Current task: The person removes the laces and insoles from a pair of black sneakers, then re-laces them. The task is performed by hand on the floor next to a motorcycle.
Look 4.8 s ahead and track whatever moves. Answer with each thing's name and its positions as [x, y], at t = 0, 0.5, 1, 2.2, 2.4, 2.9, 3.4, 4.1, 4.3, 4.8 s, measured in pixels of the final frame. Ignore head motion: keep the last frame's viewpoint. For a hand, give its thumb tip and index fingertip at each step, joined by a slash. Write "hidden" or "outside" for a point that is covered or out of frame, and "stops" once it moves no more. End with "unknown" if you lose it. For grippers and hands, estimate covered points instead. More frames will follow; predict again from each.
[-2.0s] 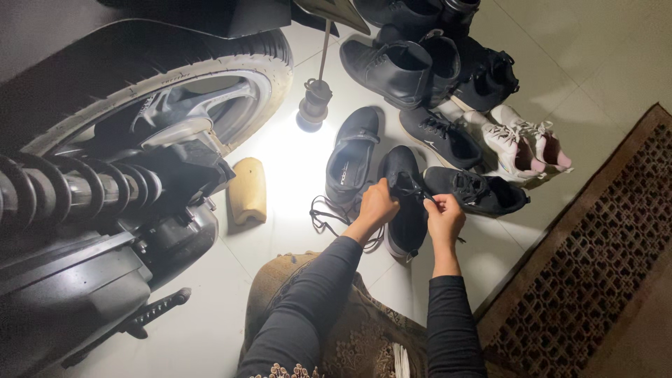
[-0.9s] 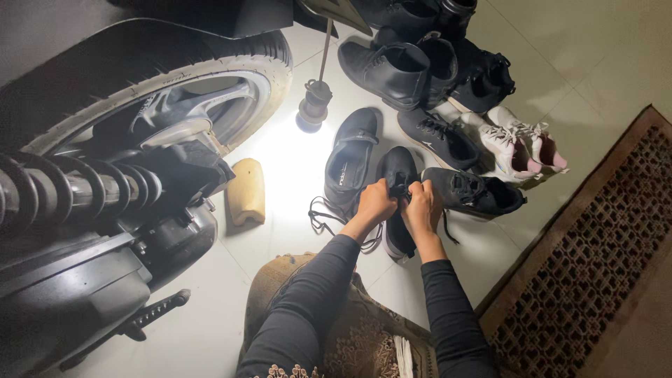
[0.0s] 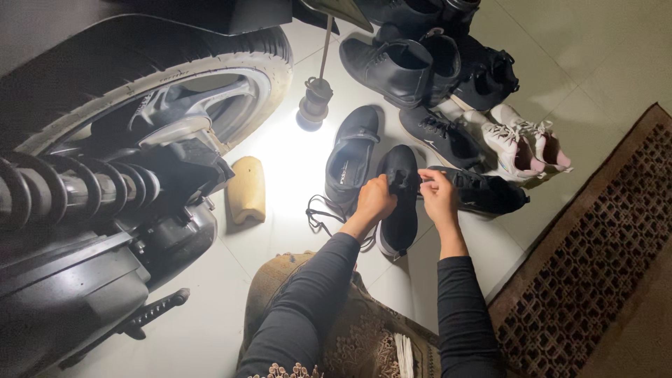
black shoelace: [418, 182] [412, 184] [400, 191] [401, 197] [394, 191] [396, 191] [400, 190] [401, 186] stops
left hand: [392, 195]/[384, 185] [393, 203]/[384, 201] [396, 203]/[383, 195] [393, 205]/[383, 201] [397, 209]/[384, 196] [400, 207]/[387, 199] [398, 211]/[388, 202] [396, 208]/[387, 199] [397, 208]/[388, 200] [394, 204]/[387, 194]
right hand: [422, 184]/[419, 172] [416, 186]/[416, 184] [405, 196]/[402, 186] [412, 212]/[408, 207] [399, 187]/[392, 184] [402, 186]/[401, 188] [404, 189]/[403, 190] [404, 181]/[405, 179] [406, 185]/[406, 180] [415, 180]/[416, 169]

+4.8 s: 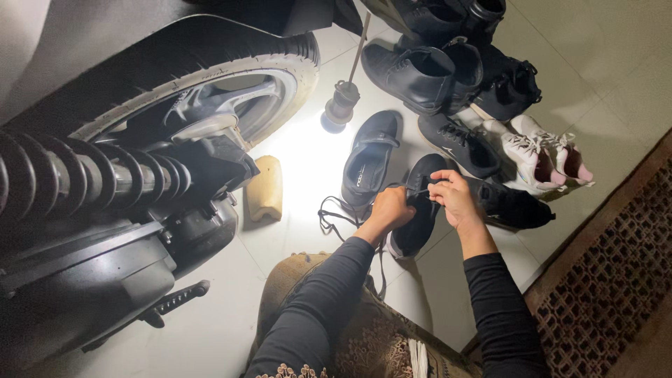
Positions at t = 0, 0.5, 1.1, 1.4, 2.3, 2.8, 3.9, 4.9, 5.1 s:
black shoelace: [423, 191] [430, 186] [441, 183] [436, 184] [436, 191] [421, 194] [438, 194] [449, 202] [442, 200]
left hand: [410, 209]/[403, 199] [404, 201]/[402, 192] [405, 204]/[404, 195] [408, 206]/[408, 194] [417, 222]/[403, 214] [415, 217]/[411, 207] [403, 210]/[400, 193] [408, 209]/[402, 196] [402, 206]/[403, 199]
right hand: [432, 186]/[434, 176] [443, 186]/[443, 174] [467, 169]/[468, 168] [448, 178]/[453, 179] [481, 176]/[482, 164] [427, 189]/[423, 191] [501, 183]/[500, 181] [488, 206]/[485, 203] [489, 203]/[487, 201]

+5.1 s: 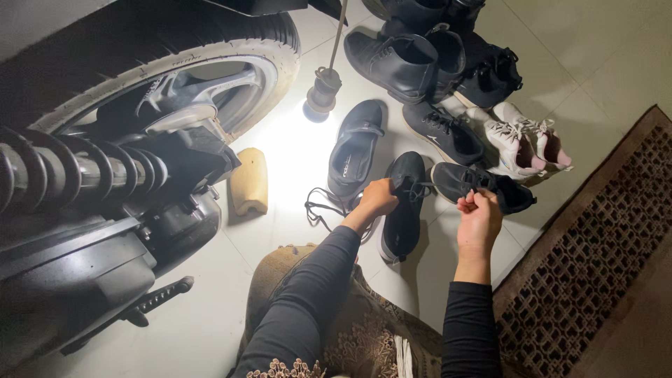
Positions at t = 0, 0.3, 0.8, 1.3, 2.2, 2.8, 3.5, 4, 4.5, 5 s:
black shoelace: [430, 191] [424, 194] [415, 197] [409, 194] [422, 198] [451, 206] [417, 198] [425, 197] [417, 196] [422, 191]
left hand: [391, 198]/[391, 191] [386, 202]/[389, 193] [389, 199]/[390, 185] [394, 193]/[402, 188] [390, 185]/[391, 184] [388, 180]/[388, 182] [397, 200]/[403, 192] [412, 190]/[412, 189] [398, 187]/[394, 188] [406, 194]/[404, 190]
right hand: [476, 193]/[474, 191] [439, 197]/[443, 199] [420, 202]/[422, 196] [413, 200]/[412, 192] [437, 200]/[441, 192] [574, 212]/[552, 208] [401, 211]/[411, 207] [429, 210]/[435, 209] [418, 207]/[425, 207] [430, 206]/[435, 208]

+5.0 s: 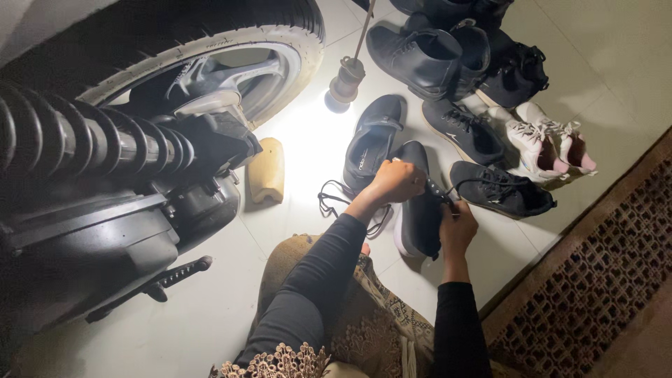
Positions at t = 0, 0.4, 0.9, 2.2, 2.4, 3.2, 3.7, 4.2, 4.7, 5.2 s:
black shoelace: [437, 189] [432, 184] [435, 191] [416, 175] [417, 180] [417, 187] [403, 175] [406, 180] [430, 177] [503, 194]
left hand: [421, 191]/[419, 188] [422, 169]/[417, 169] [429, 201]/[428, 200] [415, 148]/[410, 148] [412, 160]/[408, 152] [426, 188]/[424, 186] [410, 173]/[406, 169] [395, 201]/[393, 190] [415, 200]/[410, 200] [405, 195]/[399, 195]
right hand: [444, 205]/[448, 208] [443, 205]/[447, 209] [431, 205]/[437, 206] [435, 201]/[438, 207] [434, 201]/[437, 206] [434, 200]/[439, 205] [433, 199]/[438, 204] [412, 176]/[418, 174] [446, 182]/[444, 184] [586, 207]/[594, 215]

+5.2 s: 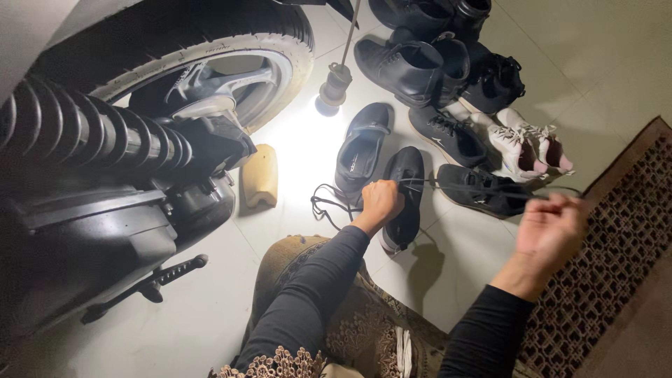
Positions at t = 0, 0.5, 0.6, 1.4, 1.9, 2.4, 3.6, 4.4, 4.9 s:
black sneaker with white sole: [403, 200] [403, 201] [401, 203] [401, 203] [401, 203] [401, 203] [401, 167] [478, 215] [544, 242]
black sneaker with white sole: [362, 150] [362, 150] [362, 150] [362, 150] [362, 150] [362, 150] [373, 148] [443, 198] [513, 227]
black shoelace: [488, 190] [492, 210] [468, 208] [432, 173] [410, 163] [393, 150] [351, 201] [397, 239] [389, 241]
black shoelace: [332, 205] [332, 205] [332, 205] [332, 205] [332, 205] [332, 205] [332, 205] [352, 229] [342, 221]
left hand: [396, 196]/[391, 196] [419, 198]/[413, 174] [440, 214]/[445, 172] [408, 146]/[414, 152] [407, 147]/[421, 164] [386, 156]/[384, 149] [367, 180]/[361, 174] [382, 227]/[394, 218] [366, 229]/[359, 219]
right hand: [565, 199]/[573, 206] [526, 200]/[526, 198] [496, 206]/[497, 200] [457, 195]/[455, 192] [417, 179]/[419, 175] [397, 197]/[403, 191] [385, 170]/[398, 165] [459, 218]/[468, 208] [540, 241]/[537, 230]

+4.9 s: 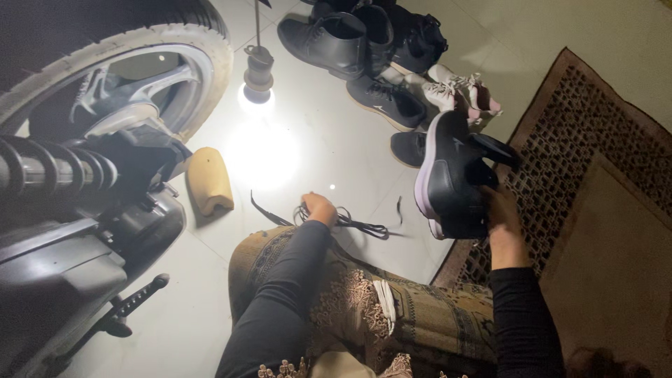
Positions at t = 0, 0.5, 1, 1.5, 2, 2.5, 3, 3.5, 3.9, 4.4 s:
black sneaker with white sole: [478, 182] [483, 234] [473, 235] [469, 237] [463, 235] [449, 242] stops
black sneaker with white sole: [449, 175] [499, 200] [482, 199] [480, 199] [470, 196] [455, 199] stops
black shoelace: [355, 224] [362, 218] [370, 217] [372, 214] [371, 204] [366, 180] [349, 146] [358, 147] [367, 148] [372, 139]
black shoelace: [304, 215] [315, 210] [323, 210] [315, 214] [319, 213] [307, 199] [304, 167] [302, 165] [292, 182] [284, 181]
left hand: [330, 218]/[321, 210] [338, 200]/[338, 198] [344, 205]/[345, 201] [349, 195]/[351, 195] [362, 189]/[357, 191] [359, 172]/[360, 174] [330, 138]/[335, 140] [318, 126]/[323, 129] [361, 154]/[362, 153] [315, 134]/[312, 135]
right hand: [480, 185]/[477, 176] [499, 214]/[512, 216] [483, 208]/[481, 212] [469, 213]/[472, 205] [464, 210]/[467, 199] [366, 180]/[364, 174] [424, 151]/[423, 152] [465, 182]/[467, 179] [356, 170]/[367, 148] [465, 135]/[466, 135]

